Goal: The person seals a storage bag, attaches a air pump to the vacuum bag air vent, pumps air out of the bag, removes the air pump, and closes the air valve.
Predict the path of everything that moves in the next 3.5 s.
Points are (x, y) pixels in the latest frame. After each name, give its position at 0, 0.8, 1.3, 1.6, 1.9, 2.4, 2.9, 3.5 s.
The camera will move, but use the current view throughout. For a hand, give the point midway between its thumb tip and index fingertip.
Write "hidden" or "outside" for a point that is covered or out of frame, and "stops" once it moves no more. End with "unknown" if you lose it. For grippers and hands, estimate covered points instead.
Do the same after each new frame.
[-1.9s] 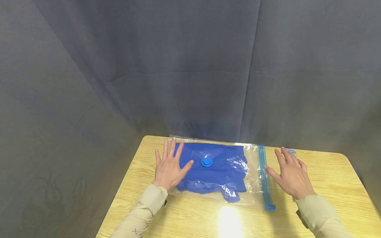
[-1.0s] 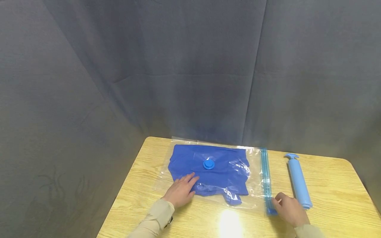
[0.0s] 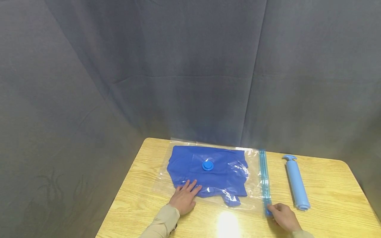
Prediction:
blue zipper slider clip: (270, 213) (263, 206) (255, 205) (257, 204) (261, 205) (263, 204) (263, 206) (266, 203)
left hand: (199, 189) (218, 194) (244, 205) (245, 205) (248, 204) (248, 207) (251, 207) (253, 210)
right hand: (266, 203) (257, 198) (250, 197) (252, 201) (253, 205) (258, 206) (259, 206) (263, 204)

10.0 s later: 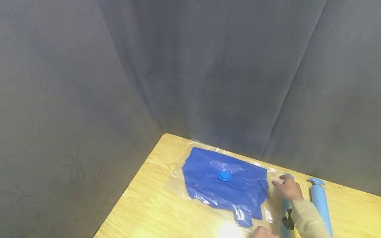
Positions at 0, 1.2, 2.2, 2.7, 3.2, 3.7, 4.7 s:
left hand: (269, 235) (207, 181) (214, 187) (214, 184) (224, 173) (229, 172) (230, 173)
right hand: (273, 176) (237, 192) unknown

